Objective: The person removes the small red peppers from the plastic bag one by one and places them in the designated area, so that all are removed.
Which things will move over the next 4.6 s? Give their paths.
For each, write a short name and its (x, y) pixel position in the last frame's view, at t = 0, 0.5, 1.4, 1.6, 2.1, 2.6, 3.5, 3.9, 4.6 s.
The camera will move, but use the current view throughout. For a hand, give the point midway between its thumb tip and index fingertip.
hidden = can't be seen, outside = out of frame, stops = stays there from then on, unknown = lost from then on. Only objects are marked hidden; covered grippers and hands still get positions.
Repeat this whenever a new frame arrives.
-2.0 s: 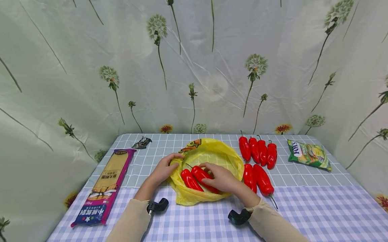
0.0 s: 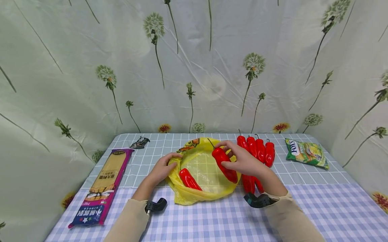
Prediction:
red pepper: (224, 164) (240, 157) (257, 158) (261, 162) (269, 168) (271, 174) (271, 180) stops
right hand: (217, 157) (235, 148) (251, 150) (256, 152) (261, 158) (263, 163) (265, 168) (266, 169) (263, 158)

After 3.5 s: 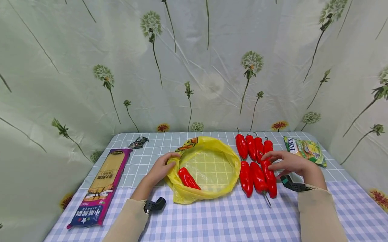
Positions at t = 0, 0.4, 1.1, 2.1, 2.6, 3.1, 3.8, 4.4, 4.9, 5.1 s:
right hand: (264, 166) (265, 167) (261, 156) (233, 152) (212, 160) (196, 170) (186, 176) (185, 178) (188, 176) (190, 177)

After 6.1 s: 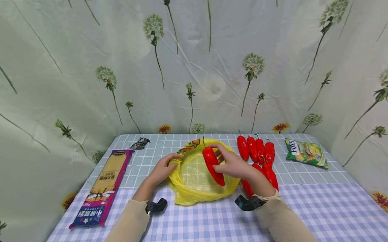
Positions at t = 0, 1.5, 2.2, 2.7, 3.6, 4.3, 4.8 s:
red pepper: (213, 166) (254, 151) (265, 152) (272, 155) (280, 166) (282, 176) (283, 179)
right hand: (208, 160) (250, 141) (261, 141) (266, 144) (274, 155) (278, 165) (277, 166)

